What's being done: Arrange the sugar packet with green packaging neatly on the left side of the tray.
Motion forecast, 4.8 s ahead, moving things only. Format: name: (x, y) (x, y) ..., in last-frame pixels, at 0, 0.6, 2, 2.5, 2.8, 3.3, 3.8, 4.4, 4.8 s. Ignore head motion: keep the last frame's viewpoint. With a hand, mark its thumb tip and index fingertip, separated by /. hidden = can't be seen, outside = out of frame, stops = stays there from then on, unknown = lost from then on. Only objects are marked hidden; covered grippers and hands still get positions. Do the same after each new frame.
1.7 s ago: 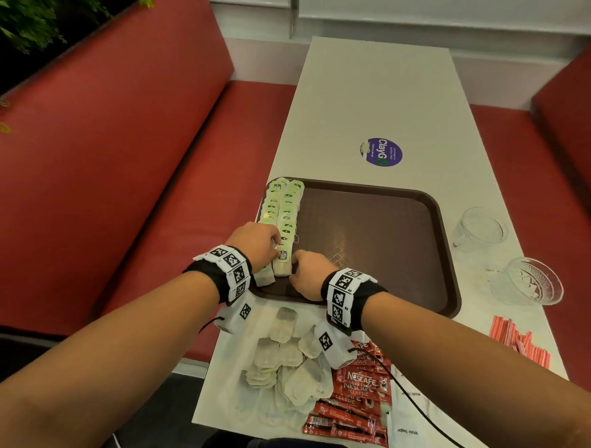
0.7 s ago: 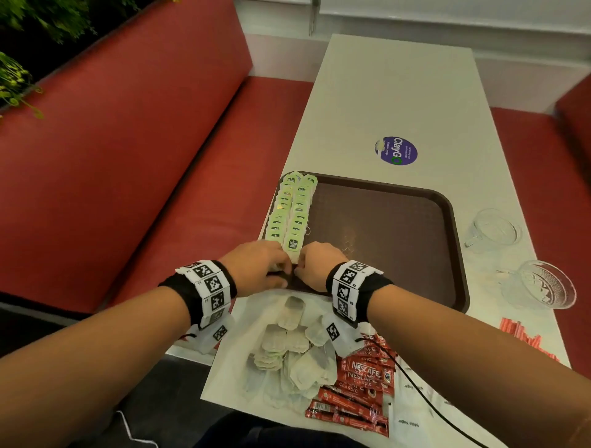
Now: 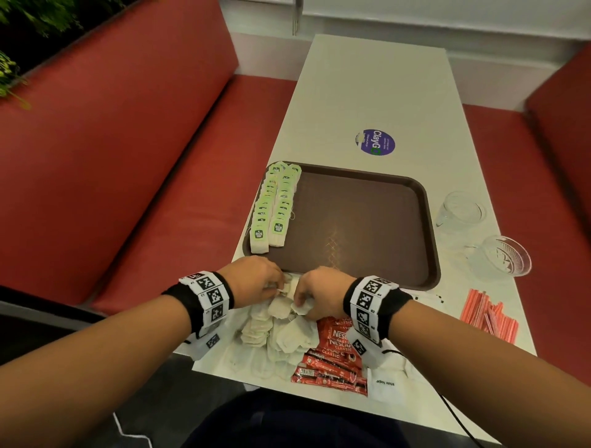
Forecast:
green-tagged tea bag: (287, 289) (286, 253) (278, 236) (277, 238) (277, 238) hidden hidden hidden hidden
green-tagged tea bag: (302, 306) (302, 254) (297, 244) (292, 221) (275, 225) (277, 237) (277, 225) (274, 236) (274, 236)
green-tagged tea bag: hidden hidden hidden hidden hidden hidden (259, 304) (258, 304) (268, 281)
green-tagged tea bag: hidden hidden hidden hidden hidden hidden (278, 307) (273, 303) (287, 269)
left hand: (277, 292)/(281, 289) (282, 247)/(286, 248) (281, 249)/(280, 232) (287, 223)/(288, 223) (275, 226)/(280, 227) (279, 238)/(279, 229) (278, 252)/(277, 246) (257, 316)/(261, 304) (264, 272)/(267, 273)
right hand: (305, 315)/(297, 305) (293, 260)/(294, 252) (295, 251)/(289, 241) (292, 231)/(295, 232) (295, 242)/(292, 238) (298, 249)/(287, 249) (286, 259)/(284, 252) (276, 318)/(283, 307) (283, 277)/(295, 278)

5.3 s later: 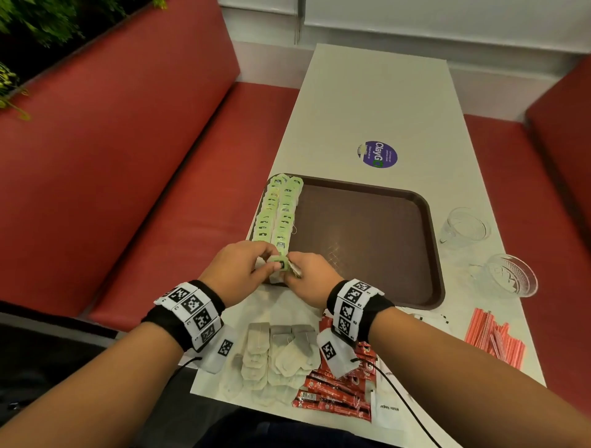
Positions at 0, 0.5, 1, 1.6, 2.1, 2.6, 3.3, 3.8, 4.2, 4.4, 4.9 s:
green-tagged tea bag: (294, 268) (295, 264) (290, 257) (259, 254) (262, 257) stops
green-tagged tea bag: hidden hidden hidden hidden hidden hidden (266, 328) (277, 285) (292, 234) (300, 199) (304, 191)
green-tagged tea bag: hidden hidden hidden hidden hidden (289, 359) (289, 342) (298, 287) (313, 246) (325, 229) (332, 207)
left hand: (276, 264)/(278, 262) (272, 264)/(272, 251) (280, 268)/(283, 252) (258, 246)/(257, 244) (268, 267)/(259, 252) (263, 303)/(263, 291) (261, 338)/(261, 334) (273, 276)/(274, 276) (293, 243)/(291, 230) (300, 201)/(293, 188) (305, 190)/(299, 179)
right hand: (282, 273)/(285, 275) (294, 272)/(294, 276) (280, 269)/(293, 253) (280, 266)/(288, 262) (278, 273)/(289, 273) (272, 292)/(279, 283) (289, 350)/(290, 336) (278, 294)/(281, 283) (290, 247)/(294, 241) (311, 231)/(315, 229) (333, 208)/(335, 201)

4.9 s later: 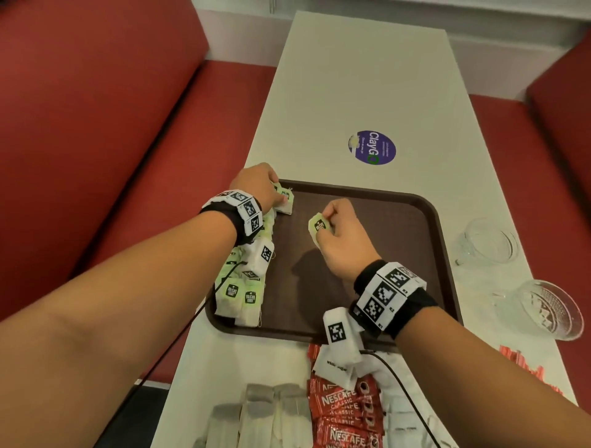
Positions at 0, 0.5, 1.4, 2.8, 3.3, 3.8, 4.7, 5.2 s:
green-tagged tea bag: (319, 228) (307, 229) (285, 199) (288, 195) (288, 195) (288, 195) (288, 195) hidden
green-tagged tea bag: hidden hidden hidden (258, 409) (261, 408) (279, 334) (283, 209) (290, 212)
green-tagged tea bag: hidden hidden hidden hidden (288, 420) (316, 330) (330, 229) (347, 221)
left hand: (285, 198)/(277, 186) (296, 193)/(286, 199) (286, 197)/(280, 188) (258, 431)/(267, 410) (261, 435)/(264, 411) (271, 327)/(275, 325) (282, 205)/(280, 188) (297, 191)/(288, 188)
right hand: (321, 228)/(323, 219) (311, 228)/(315, 218) (294, 346)/(296, 328) outside/(289, 421) (294, 423)/(294, 412) (305, 324)/(310, 334) (325, 235)/(327, 234) (344, 224)/(345, 229)

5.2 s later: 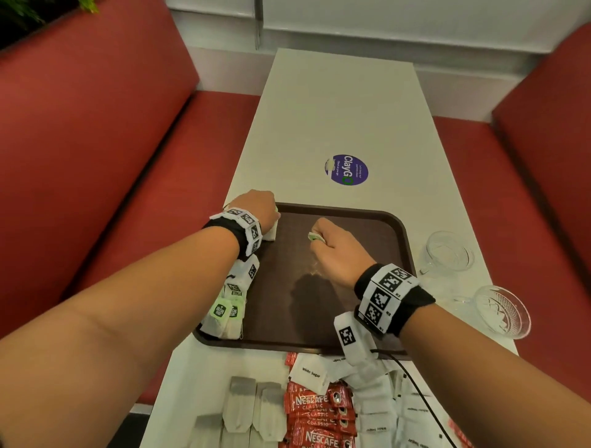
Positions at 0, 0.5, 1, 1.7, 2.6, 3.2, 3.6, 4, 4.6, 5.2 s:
green-tagged tea bag: (316, 237) (312, 240) (284, 223) (272, 225) (264, 230) (264, 230) (264, 230) (264, 230) (264, 230) hidden
green-tagged tea bag: hidden hidden hidden hidden (238, 414) (236, 405) (241, 388) (289, 362) (276, 278) (264, 236)
green-tagged tea bag: hidden hidden hidden hidden (261, 411) (277, 383) (293, 379) (313, 347) (313, 305) (311, 301)
left hand: (276, 212)/(268, 209) (311, 212)/(300, 219) (281, 215)/(280, 213) (280, 227)/(263, 224) (237, 417)/(243, 398) (232, 433)/(240, 399) (243, 391)/(242, 387) (286, 357)/(286, 366) (271, 288)/(263, 293) (256, 239)/(252, 222)
right hand: (314, 241)/(315, 245) (306, 241)/(310, 242) (293, 270)/(297, 255) (306, 350)/(295, 349) outside/(269, 421) (270, 381)/(277, 381) (299, 368)/(320, 376) (294, 357)/(291, 354) (291, 297)/(288, 290) (304, 300)/(310, 306)

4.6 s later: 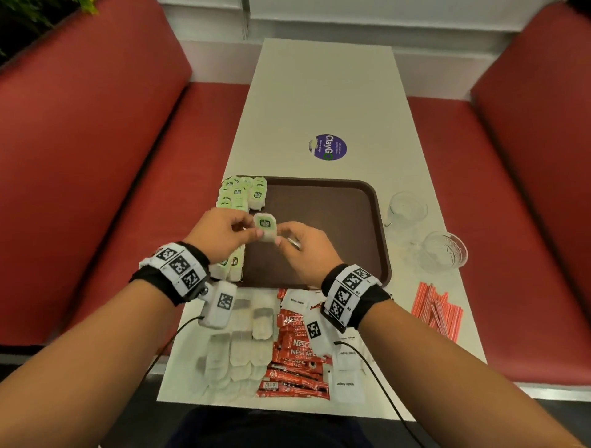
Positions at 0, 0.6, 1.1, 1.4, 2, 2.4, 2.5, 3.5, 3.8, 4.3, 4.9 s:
green-tagged tea bag: (265, 226) (257, 205) (262, 205) (261, 207) (258, 204) (256, 202) (256, 202) hidden hidden hidden hidden
green-tagged tea bag: (294, 243) (294, 243) (300, 242) (305, 241) (288, 232) (255, 223) (249, 220) (255, 212) stops
green-tagged tea bag: hidden hidden hidden hidden hidden (242, 314) (242, 314) (242, 314) (240, 316) (245, 307) (259, 271)
green-tagged tea bag: (262, 323) (262, 323) (262, 323) (262, 323) (262, 323) (262, 323) (262, 323) (260, 323) (261, 318) (272, 305) (274, 271)
left hand: (261, 233)/(255, 236) (250, 205)/(246, 192) (262, 197)/(257, 203) (263, 195)/(255, 191) (284, 219)/(282, 220) (254, 212)/(252, 216) (249, 210)/(247, 213) (258, 250)/(258, 254) (237, 312)/(240, 305) (246, 296)/(246, 294) (252, 253)/(246, 270)
right hand: (276, 237)/(274, 234) (288, 243)/(292, 246) (293, 239)/(296, 241) (298, 237)/(301, 241) (278, 227)/(282, 235) (263, 273)/(270, 245) (262, 305)/(261, 278) (262, 335)/(260, 324) (261, 317)/(264, 313) (270, 301)/(281, 299) (259, 270)/(260, 267)

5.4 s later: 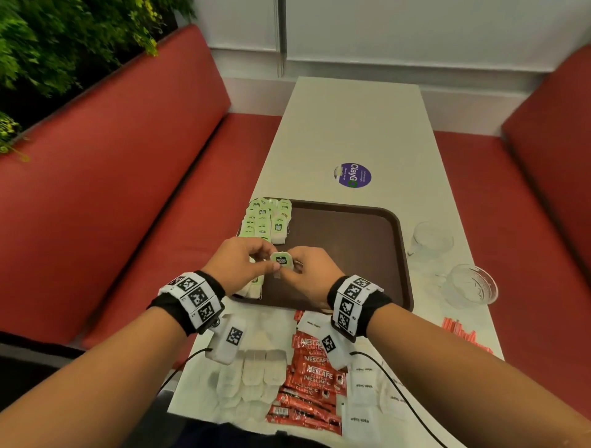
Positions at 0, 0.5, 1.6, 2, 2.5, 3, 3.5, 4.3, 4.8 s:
green-tagged tea bag: (282, 262) (277, 241) hidden hidden hidden hidden hidden hidden hidden
green-tagged tea bag: (297, 263) (297, 243) (288, 250) (276, 245) stops
green-tagged tea bag: hidden hidden hidden hidden hidden (253, 367) (248, 353) (240, 332) (236, 308)
green-tagged tea bag: hidden hidden hidden hidden hidden (274, 367) (267, 352) (256, 331) (251, 308)
left hand: (277, 266)/(276, 260) (273, 240)/(268, 231) (292, 235)/(288, 245) (274, 234)/(274, 236) (277, 249)/(278, 241) (262, 272)/(263, 268) (226, 423)/(232, 383) (241, 344)/(243, 326) (242, 308)/(238, 308)
right hand: (277, 267)/(282, 270) (294, 249)/(299, 251) (288, 242)/(297, 257) (293, 254)/(292, 246) (283, 248)/(288, 232) (267, 284)/(266, 283) (257, 422)/(270, 392) (255, 348)/(265, 331) (249, 310)/(256, 312)

